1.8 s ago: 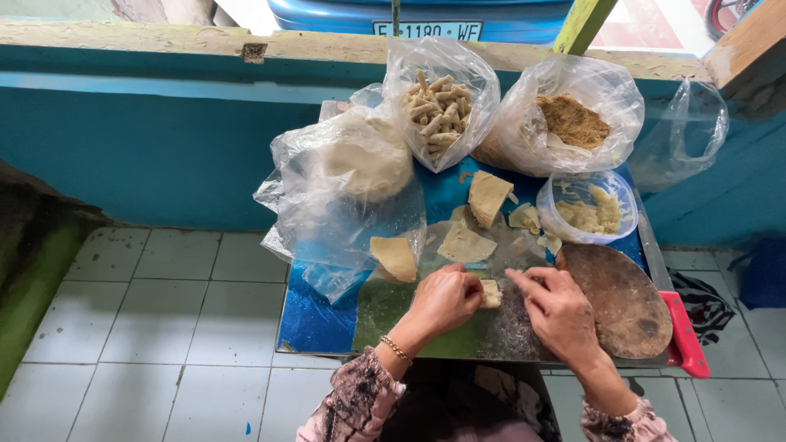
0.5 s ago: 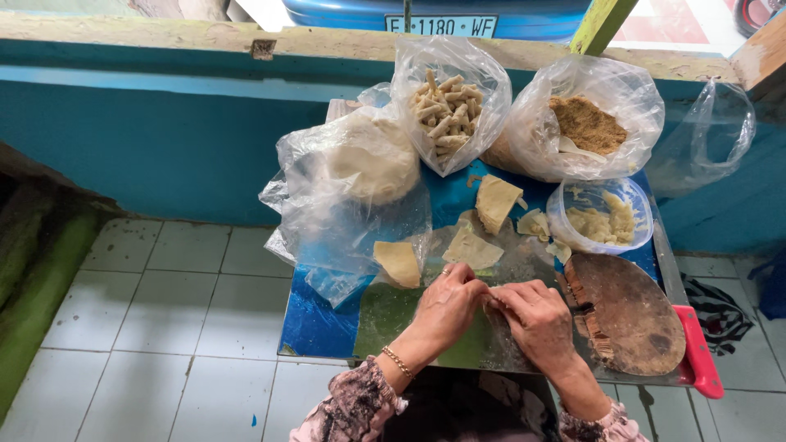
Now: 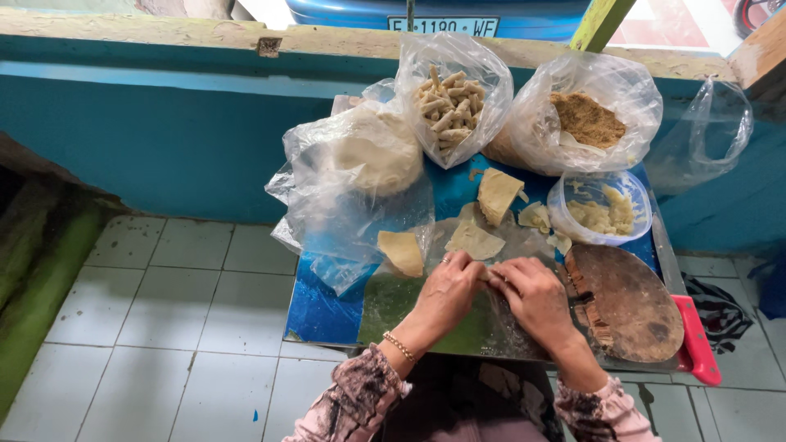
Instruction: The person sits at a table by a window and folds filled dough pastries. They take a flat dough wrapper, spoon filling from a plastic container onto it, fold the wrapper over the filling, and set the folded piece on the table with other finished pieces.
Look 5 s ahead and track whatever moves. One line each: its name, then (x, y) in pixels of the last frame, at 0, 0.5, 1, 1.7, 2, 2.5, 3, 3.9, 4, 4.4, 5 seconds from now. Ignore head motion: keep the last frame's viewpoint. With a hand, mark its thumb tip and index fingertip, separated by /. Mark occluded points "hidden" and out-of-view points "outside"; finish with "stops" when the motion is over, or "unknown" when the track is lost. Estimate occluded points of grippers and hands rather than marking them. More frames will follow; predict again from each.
small rolled pastry: (488, 276) (476, 295) (453, 263) hidden hidden hidden hidden hidden hidden hidden hidden
triangular dough wrapper: (473, 239) (473, 239) (473, 239) (473, 239) (473, 239) (473, 239) (473, 239) (484, 243) (487, 245) (480, 286) (484, 294)
left hand: (476, 283)/(482, 277) (472, 301)/(470, 293) (442, 286)/(434, 256) (429, 278)/(434, 272) (447, 282)/(451, 275) (454, 262)/(457, 256) (470, 212)/(475, 210) (470, 235)/(468, 227) (469, 238)/(468, 230) (455, 290)/(452, 281) (432, 279)/(433, 271)
right hand: (492, 280)/(495, 267) (485, 309)/(478, 285) (468, 265)/(462, 246) (481, 211)/(495, 195) (478, 199)/(491, 191) (493, 178)/(498, 176) (506, 166)/(504, 155) (476, 231)/(481, 216) (486, 234)/(488, 223) (497, 162)/(496, 156) (424, 74)/(429, 61)

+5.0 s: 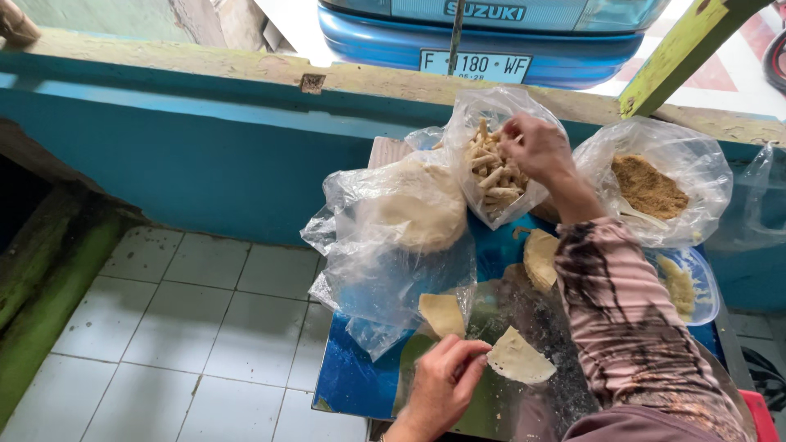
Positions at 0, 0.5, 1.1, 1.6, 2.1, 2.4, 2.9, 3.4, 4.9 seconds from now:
small rolled pastry: hidden (508, 319) (544, 361) (540, 359) (522, 355) (524, 355) (516, 354) (507, 359) hidden
left hand: (483, 358)/(485, 349) (503, 339)/(497, 306) (547, 382)/(547, 357) (540, 375)/(542, 349) (528, 370)/(525, 339) (531, 372)/(533, 344) (521, 370)/(526, 346) (523, 369)/(517, 350) (435, 388)/(479, 301)
right hand: (485, 134)/(491, 120) (535, 320)/(525, 307) (557, 376)/(562, 345) (623, 313)/(637, 302) (623, 323)/(632, 312) (562, 381)/(548, 356) (580, 397)/(549, 376) (523, 389)/(539, 362) outside/(475, 358)

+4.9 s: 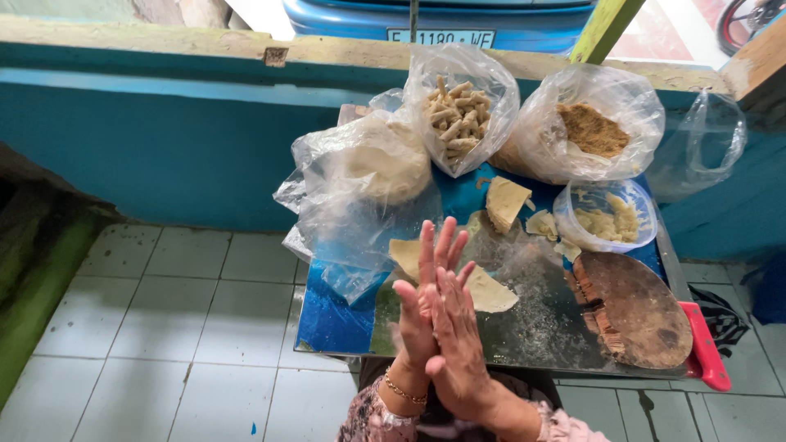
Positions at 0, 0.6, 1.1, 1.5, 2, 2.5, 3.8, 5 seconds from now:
small rolled pastry: hidden hidden (448, 309) (456, 291) hidden hidden hidden hidden
left hand: (396, 290)/(436, 225) (410, 291)/(451, 231) (411, 271)/(468, 246) (410, 265)/(455, 238) (458, 292)/(462, 280) (468, 326)/(465, 313) (470, 327)/(470, 305) (469, 329)/(468, 306)
right hand: (434, 346)/(433, 272) (426, 302)/(452, 254) (432, 292)/(451, 228) (460, 303)/(459, 280) (515, 146)/(520, 123) (598, 246)/(604, 219) (509, 301)/(484, 275) (614, 158)/(618, 152)

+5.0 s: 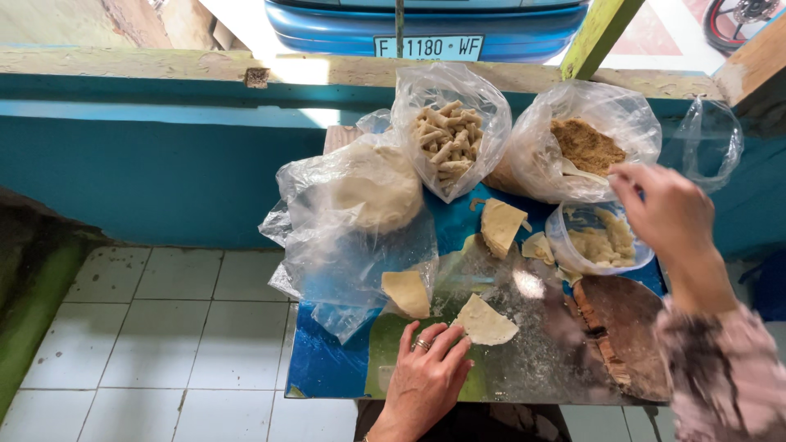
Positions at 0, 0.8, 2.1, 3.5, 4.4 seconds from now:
white plastic spoon: (587, 176) (590, 156) (514, 316) (591, 174) (591, 174)
left hand: (468, 367)/(466, 342) (465, 366)/(465, 341) (476, 350)/(482, 327) (461, 335)/(456, 330) (465, 324)/(467, 324)
right hand: (612, 180)/(616, 173) (596, 150)/(596, 150) (531, 316)/(530, 312) (506, 336)/(510, 327) (482, 334)/(482, 322)

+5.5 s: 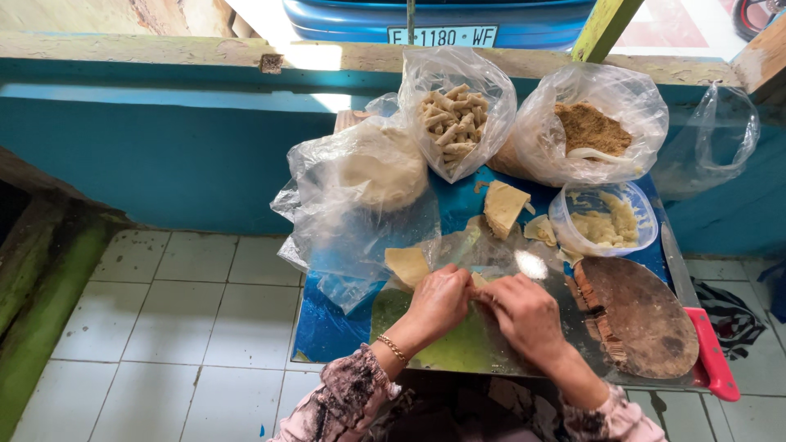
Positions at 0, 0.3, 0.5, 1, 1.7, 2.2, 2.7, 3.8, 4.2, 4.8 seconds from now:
thin dough wrapper: (408, 265) (408, 265) (408, 265) (408, 265) (408, 265) (415, 268) (433, 268) (475, 296) (458, 310) (462, 311)
thin dough wrapper: hidden hidden hidden hidden hidden hidden hidden (514, 282) (536, 281) (504, 300)
left hand: (469, 288)/(465, 289) (473, 293)/(471, 288) (470, 291)/(470, 290) (466, 290)/(473, 285) (465, 281)/(464, 271) (398, 264)/(395, 255) (433, 258)/(429, 260) (452, 300)/(450, 290) (455, 317)/(441, 282) (454, 310)/(455, 312)
right hand: (481, 298)/(485, 288) (482, 287)/(484, 281) (481, 286)/(483, 279) (481, 278)/(482, 272) (478, 287)/(477, 265) (494, 177)/(493, 155) (444, 287)/(444, 266) (533, 276)/(527, 268) (550, 281)/(545, 271) (522, 296)/(520, 291)

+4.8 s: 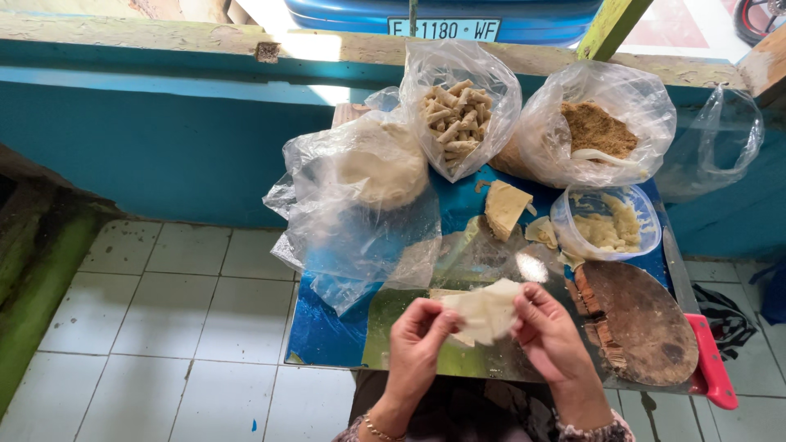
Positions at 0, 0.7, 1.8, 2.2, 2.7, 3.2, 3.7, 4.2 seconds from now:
thin dough wrapper: (461, 314) (412, 307) (482, 317) (501, 313) (491, 302) (499, 302) (493, 303) (500, 301)
thin dough wrapper: (504, 303) (487, 267) stops
thin dough wrapper: (483, 317) (452, 311) (495, 281) stops
left hand: (452, 313)/(454, 316) (400, 306)/(402, 307) (466, 312)/(467, 312) (482, 319)/(475, 318) (479, 312)/(475, 303) (478, 314)/(478, 304) (476, 311)/(473, 308) (478, 314)/(474, 300)
right hand: (522, 299)/(520, 295) (458, 315)/(468, 299) (511, 312)/(511, 299) (513, 309)/(511, 299) (497, 291)/(505, 281) (524, 300)/(528, 291) (516, 312)/(518, 302) (580, 258)/(590, 245)

